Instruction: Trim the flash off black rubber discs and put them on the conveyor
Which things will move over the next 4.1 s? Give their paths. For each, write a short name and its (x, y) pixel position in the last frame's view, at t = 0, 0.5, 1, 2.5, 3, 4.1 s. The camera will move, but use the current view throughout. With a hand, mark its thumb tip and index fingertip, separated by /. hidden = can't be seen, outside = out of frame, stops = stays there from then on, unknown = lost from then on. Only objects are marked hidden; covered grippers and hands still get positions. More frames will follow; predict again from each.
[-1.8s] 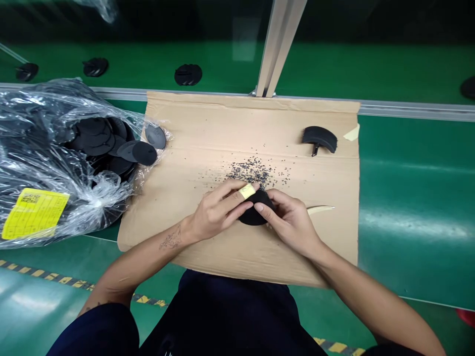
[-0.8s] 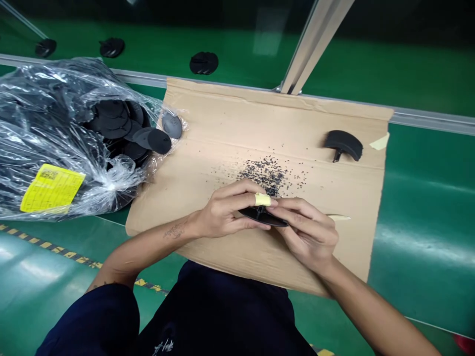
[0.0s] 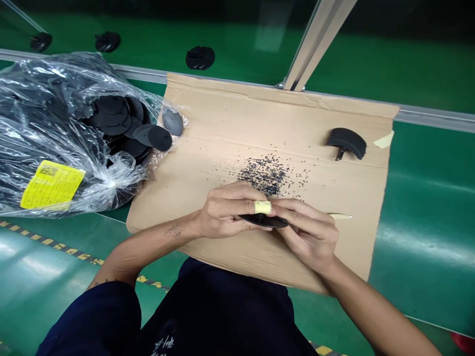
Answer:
black rubber disc assembly: (263, 220) (258, 200) (256, 198) (259, 205) (260, 203) (269, 199)
cream-handled flush cutters: (335, 217) (335, 217) (336, 222) (300, 210) (301, 204) (325, 207)
left hand: (272, 225)/(276, 212) (268, 206)/(275, 189) (271, 207)/(272, 192) (270, 213)/(276, 199) (272, 211)/(280, 195) (262, 197)/(276, 190)
right hand: (273, 216)/(265, 206) (281, 225)/(281, 193) (331, 224)/(318, 203) (289, 212)/(286, 196) (289, 207)/(288, 190) (303, 209)/(311, 192)

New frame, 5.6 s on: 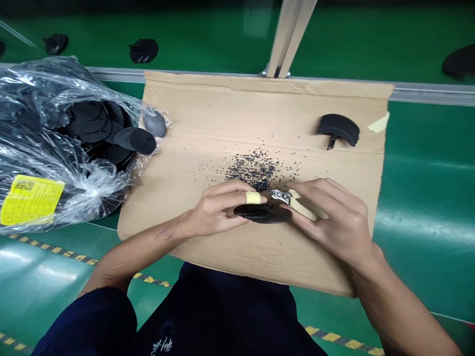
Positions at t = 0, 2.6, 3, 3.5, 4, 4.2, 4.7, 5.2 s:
cream-handled flush cutters: (295, 202) (326, 204) stops
black rubber disc: (154, 123) (154, 122) (181, 124) (252, 195) (252, 198) (246, 204) (244, 212) (241, 210)
curved black part with stem: hidden hidden (245, 203) (259, 208) (257, 205) (252, 209) (248, 216) (246, 214)
left hand: (255, 211)/(269, 198) (155, 131)/(158, 118) (169, 132)/(182, 126) (247, 193)/(255, 169) (248, 203)/(258, 171) (251, 215)/(259, 191) (251, 222)/(259, 203) (248, 226)/(259, 203)

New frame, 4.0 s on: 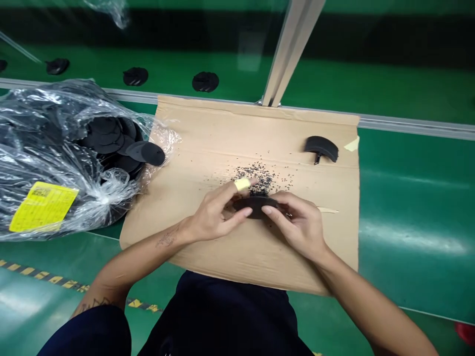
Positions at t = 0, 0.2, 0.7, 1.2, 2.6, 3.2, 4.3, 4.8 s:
cream-handled flush cutters: (324, 212) (324, 212) (324, 212) (324, 212) (309, 211) (282, 213) (305, 210) (277, 248)
black rubber disc: (255, 205) (248, 210) (246, 217) (243, 216) (240, 206) (243, 204) (246, 199) (257, 208)
curved black part with stem: (260, 211) (256, 214) (253, 220) (251, 218) (246, 210) (246, 206) (249, 199) (261, 210)
left hand: (252, 209)/(261, 182) (256, 219)/(262, 198) (256, 225)/(263, 208) (253, 228)/(263, 208) (249, 207)/(252, 197) (252, 211)/(257, 199) (253, 205)/(254, 190) (247, 203)/(258, 200)
right hand: (262, 206)/(264, 205) (262, 215)/(257, 210) (260, 219)/(252, 212) (259, 220)/(249, 213) (299, 220)/(295, 197) (272, 215)/(272, 195) (289, 213)/(288, 197) (274, 241)/(268, 226)

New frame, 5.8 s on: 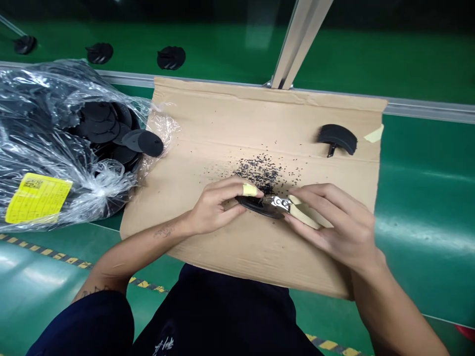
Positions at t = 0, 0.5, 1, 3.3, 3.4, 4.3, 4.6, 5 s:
cream-handled flush cutters: (295, 210) (291, 212) (291, 205) (329, 219) stops
black rubber disc: (151, 143) (151, 143) (151, 143) hidden (168, 141) (222, 164) (250, 175) (254, 188)
curved black part with stem: hidden hidden hidden hidden hidden (269, 196) (269, 203) (270, 206)
right hand: (286, 210)/(286, 192) (285, 211)/(278, 199) (283, 207)/(276, 191) unknown

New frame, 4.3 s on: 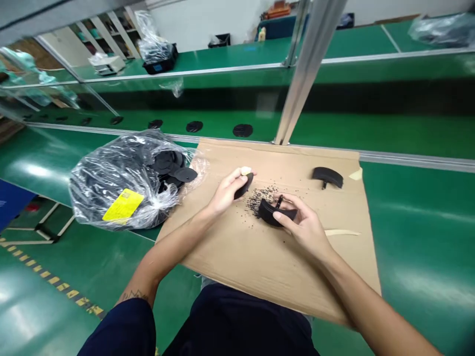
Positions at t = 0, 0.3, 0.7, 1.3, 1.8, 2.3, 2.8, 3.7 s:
black rubber disc: (240, 190) (264, 198) (267, 205) (260, 200) (268, 211) (270, 214) (270, 212) (266, 215)
curved black part with stem: (276, 213) (276, 218) (277, 220) (274, 218) (275, 220) (273, 224) (274, 217) (271, 221)
right hand: (272, 211)/(273, 196) (273, 212)/(273, 202) (271, 213)/(269, 211) (270, 212)/(267, 205) (269, 215)/(270, 215) (268, 217)/(266, 217) (273, 218)/(265, 204) (271, 227)/(264, 207)

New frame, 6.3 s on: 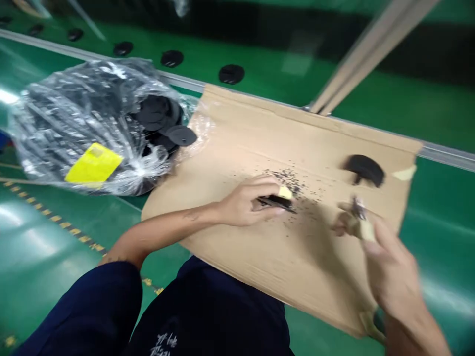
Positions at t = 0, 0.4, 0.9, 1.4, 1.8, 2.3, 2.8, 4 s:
cream-handled flush cutters: (364, 225) (324, 224) (322, 224) (323, 227) (322, 227) (329, 221) (298, 246) (326, 227)
black rubber disc: (275, 202) (279, 207) (279, 210) (280, 213) (280, 213) (277, 200) (287, 217) (289, 219)
curved black part with stem: (279, 205) (282, 210) (282, 212) (283, 216) (283, 216) (281, 203) (291, 221) (292, 224)
left hand: (289, 214)/(294, 201) (293, 223)/(294, 208) (292, 222)/(295, 210) (291, 224)/(296, 214) (291, 223)/(300, 213) (289, 208)/(291, 194) (279, 211)/(295, 208) (283, 214)/(300, 213)
right hand: (355, 228)/(330, 208) (308, 230)/(314, 205) (306, 230)/(315, 205) (309, 227)/(315, 206) (310, 229)/(305, 214) (313, 226)/(316, 209) (285, 246)/(293, 229) (314, 227)/(321, 209)

